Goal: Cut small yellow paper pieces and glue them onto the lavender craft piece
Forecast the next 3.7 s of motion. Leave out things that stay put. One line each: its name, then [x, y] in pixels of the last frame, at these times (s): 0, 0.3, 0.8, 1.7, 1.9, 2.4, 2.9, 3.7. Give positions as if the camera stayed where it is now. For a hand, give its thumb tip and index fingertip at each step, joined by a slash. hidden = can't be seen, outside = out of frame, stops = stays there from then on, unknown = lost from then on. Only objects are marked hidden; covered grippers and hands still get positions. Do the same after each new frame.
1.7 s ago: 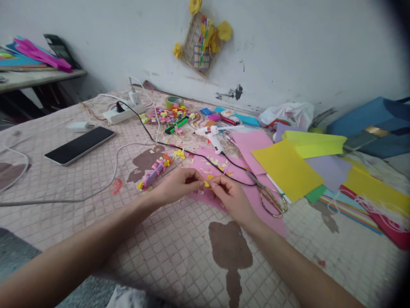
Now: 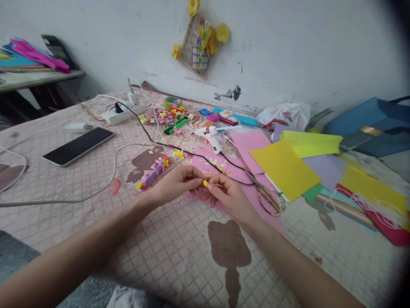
left hand: [205, 182]/[205, 182] [204, 180]/[203, 178] [207, 186]/[206, 187] [206, 186]/[206, 187] [206, 187]/[206, 188] [204, 187]/[205, 187] [207, 186]/[203, 192] [204, 188]/[201, 191]
right hand: [209, 183]/[210, 188] [215, 180]/[216, 184] [213, 185]/[208, 188] [212, 186]/[209, 189] [212, 186]/[209, 189] [210, 185]/[209, 189] [210, 182]/[210, 190] [203, 190]/[207, 194]

